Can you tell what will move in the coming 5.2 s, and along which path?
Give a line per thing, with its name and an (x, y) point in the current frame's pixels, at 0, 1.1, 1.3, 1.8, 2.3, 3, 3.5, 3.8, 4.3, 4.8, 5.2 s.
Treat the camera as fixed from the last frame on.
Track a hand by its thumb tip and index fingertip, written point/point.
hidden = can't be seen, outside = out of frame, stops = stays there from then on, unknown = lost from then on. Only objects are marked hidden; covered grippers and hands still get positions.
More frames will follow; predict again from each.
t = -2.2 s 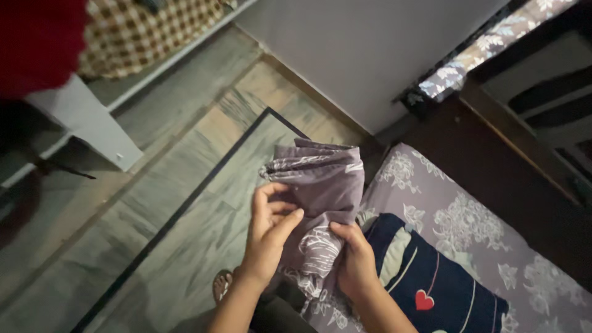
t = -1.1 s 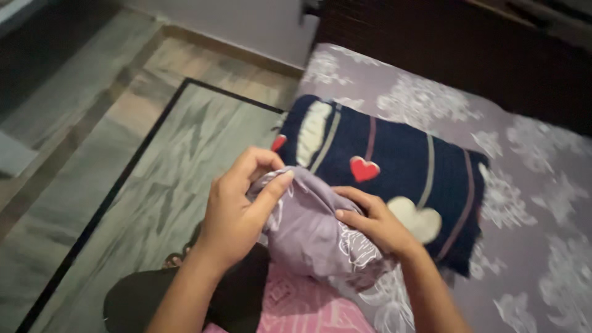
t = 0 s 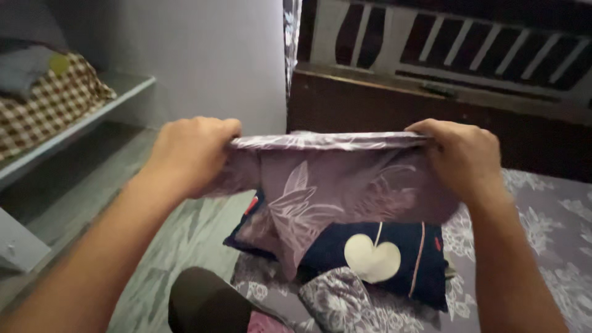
purple floral pillowcase: (319, 185) (253, 151) (234, 173) (203, 285) (226, 310) (203, 304) stops
navy pillow with heart pattern: (352, 250) (352, 250) (352, 250) (352, 250) (352, 250) (350, 215) (344, 192) (363, 154) (317, 239) (312, 245) (316, 244)
left hand: (220, 146)/(230, 139) (76, 142)/(85, 123) (45, 176)/(48, 167) outside outside/(97, 308) (281, 282)/(275, 251) (292, 295)/(286, 262) (291, 274)/(281, 261) (216, 259)/(242, 252) (221, 262)/(241, 255) (223, 272)/(238, 267)
right hand: (430, 141)/(415, 129) (400, 107)/(391, 96) (372, 132)/(363, 126) (307, 326)/(273, 325) outside (331, 258)/(325, 221) (358, 182)/(357, 169) (407, 152)/(402, 135) (426, 197)/(439, 169) (215, 256)/(223, 212) (349, 228)/(351, 204)

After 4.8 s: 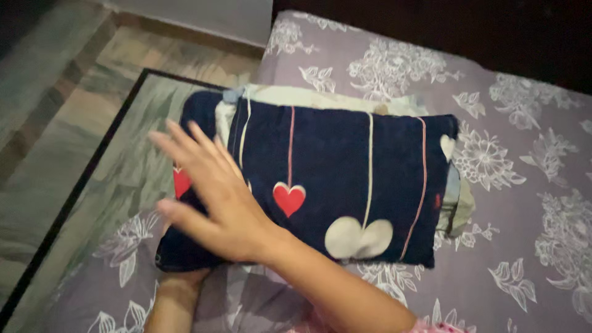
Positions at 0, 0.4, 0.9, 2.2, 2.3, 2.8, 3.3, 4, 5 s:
navy pillow with heart pattern: (305, 185) (311, 184) (324, 186) (336, 148) (334, 149) (336, 150) (337, 146) (323, 148) (334, 153)
left hand: (193, 203)/(217, 193) (197, 213)/(215, 205) (219, 171)/(217, 167) (235, 186)/(211, 173) (232, 186)/(210, 173) (236, 188)/(214, 174) (228, 187)/(211, 177) (218, 187)/(217, 186) (217, 192)/(215, 185)
right hand: (178, 216)/(182, 155) (345, 159)/(349, 130) (455, 174)/(455, 165) (396, 127)/(410, 108) (369, 130)/(379, 115) (349, 130)/(360, 112) (285, 79)/(302, 45) (242, 124)/(250, 111) (411, 109)/(423, 109)

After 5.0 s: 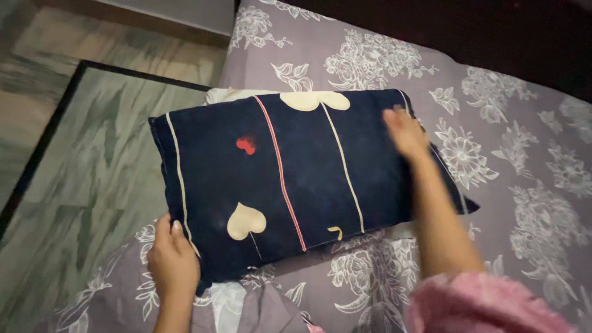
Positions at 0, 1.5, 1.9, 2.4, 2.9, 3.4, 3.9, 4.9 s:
navy pillow with heart pattern: (310, 176) (314, 170) (312, 170) (313, 170) (321, 160) (352, 210) (296, 221) (286, 227)
left hand: (178, 223)/(175, 213) (176, 220)/(170, 211) (174, 220)/(170, 211) (259, 259)/(250, 201) (250, 204)/(253, 185) (147, 123)/(156, 145) (242, 195)/(227, 157) outside/(206, 268)
right hand: (388, 111)/(400, 109) (294, 186)/(315, 161) (209, 237)/(202, 195) (390, 207)/(411, 155) (408, 176)/(403, 155) (584, 76)/(569, 91) (339, 157)/(340, 135) (255, 180)/(269, 141)

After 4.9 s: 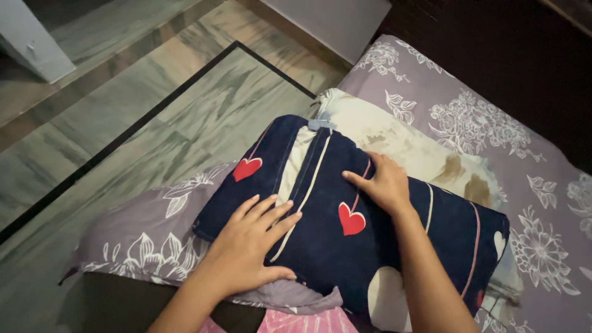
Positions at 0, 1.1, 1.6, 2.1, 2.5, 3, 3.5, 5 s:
purple floral pillowcase: (166, 236) (166, 236) (178, 242) (194, 253) (207, 253) (159, 237) (191, 247) (420, 125)
navy pillow with heart pattern: (361, 222) (391, 212) (400, 206) (455, 206) (367, 253) (334, 263) (348, 234) (446, 228)
left hand: (294, 276)/(298, 216) (284, 248)/(257, 210) (256, 280)/(273, 265) (256, 249)/(245, 234) (234, 175)/(231, 172) (247, 131)/(240, 125) (210, 171)/(205, 165) (380, 161)/(369, 154)
right hand: (344, 176)/(368, 151) (388, 211)/(396, 188) (403, 203)/(405, 185) (446, 228)/(448, 208) (411, 251)/(410, 222) (362, 257)/(349, 224) (334, 205)/(334, 186) (461, 190)/(473, 183)

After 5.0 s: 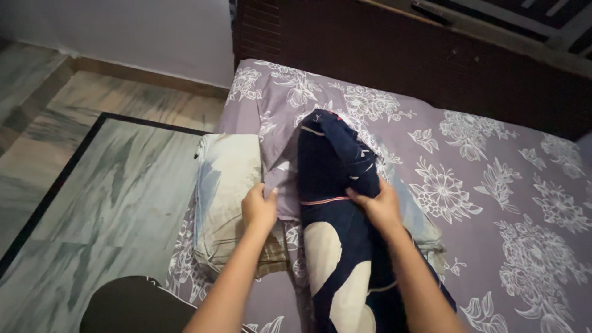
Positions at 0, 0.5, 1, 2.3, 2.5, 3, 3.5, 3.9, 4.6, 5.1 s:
purple floral pillowcase: (282, 153) (311, 114) (297, 162) (306, 202) (305, 158) (239, 147) (220, 149) (206, 148) (121, 221) (102, 244)
navy pillow with heart pattern: (352, 231) (377, 251) (358, 286) (393, 315) (387, 301) (322, 251) (293, 246) (297, 238) (266, 280) (235, 287)
left hand: (277, 189)/(265, 186) (264, 270)/(252, 268) (261, 233)/(251, 209) (350, 312)/(356, 289) (343, 287)/(345, 264) (224, 233)/(184, 215) (188, 226)/(189, 220) (222, 240)/(226, 258) (199, 314)/(190, 326) (79, 302)/(49, 301)
right hand: (349, 192)/(358, 179) (373, 218)/(371, 204) (338, 261)/(346, 231) (367, 262)/(362, 222) (362, 228)/(358, 197) (279, 210)/(297, 175) (203, 260)/(201, 203) (236, 224)/(215, 192) (215, 257)/(186, 221) outside/(106, 296)

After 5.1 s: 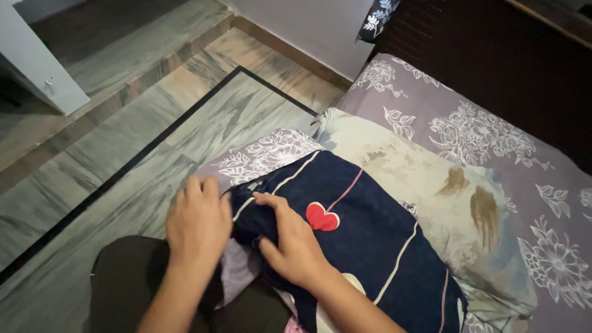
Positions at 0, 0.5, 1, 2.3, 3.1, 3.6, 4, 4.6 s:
purple floral pillowcase: (250, 162) (251, 180) (253, 180) (233, 170) (229, 167) (222, 170) (262, 169) (375, 152)
navy pillow with heart pattern: (352, 240) (357, 243) (360, 239) (391, 282) (394, 290) (399, 297) (415, 292) (384, 257)
left hand: (228, 197)/(212, 186) (264, 230)/(264, 223) (290, 234)/(281, 234) (318, 121)/(316, 120) (332, 196)/(326, 176) (338, 210)/(336, 208) (378, 225)/(378, 222) (480, 243)/(490, 235)
right hand: (265, 243)/(256, 199) (255, 251)/(247, 231) (265, 242)/(263, 230) (340, 240)/(343, 193) (313, 285)/(295, 246) (296, 284)/(274, 255) (328, 276)/(326, 256) (461, 234)/(481, 222)

